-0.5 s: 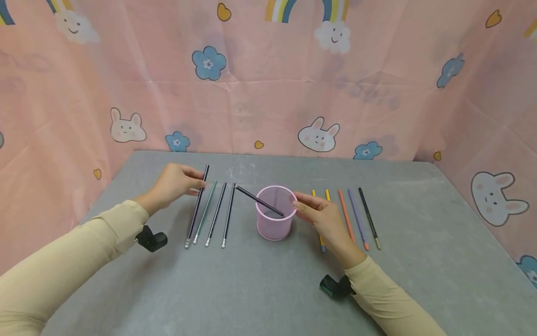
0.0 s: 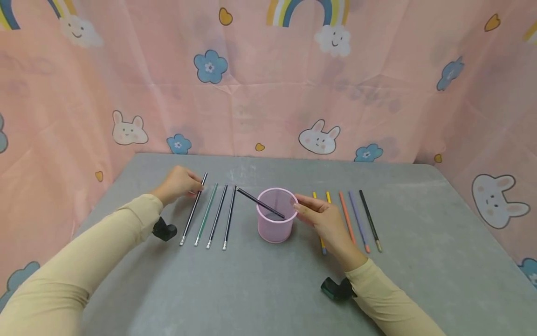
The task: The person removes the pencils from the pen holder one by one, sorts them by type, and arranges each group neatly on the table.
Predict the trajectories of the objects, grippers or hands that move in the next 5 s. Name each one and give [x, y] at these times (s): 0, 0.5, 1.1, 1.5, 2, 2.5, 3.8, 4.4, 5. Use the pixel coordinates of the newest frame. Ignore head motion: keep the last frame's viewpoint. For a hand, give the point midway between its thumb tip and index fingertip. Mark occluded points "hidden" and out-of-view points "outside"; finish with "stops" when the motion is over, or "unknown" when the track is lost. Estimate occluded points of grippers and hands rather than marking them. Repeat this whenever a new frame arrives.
dark pencil with silver end: [262, 203] [262, 203] [262, 203] [262, 203] [262, 203] [261, 203] [238, 181] [209, 177] [202, 198]
left hand: [212, 187] [213, 190] [213, 187] [238, 182] [256, 196] [262, 197] [236, 171] [211, 160] [214, 173]

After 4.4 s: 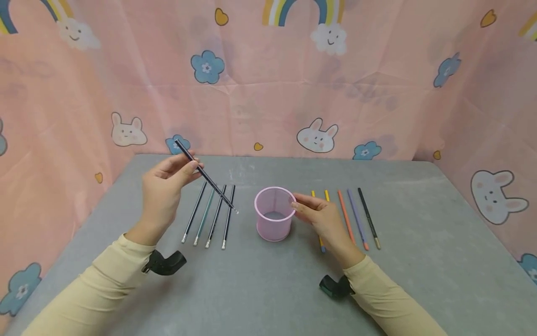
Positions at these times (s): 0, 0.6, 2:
dark pencil with silver end: [206, 176] [200, 198] [185, 211]
left hand: [207, 159] [211, 173] [202, 192]

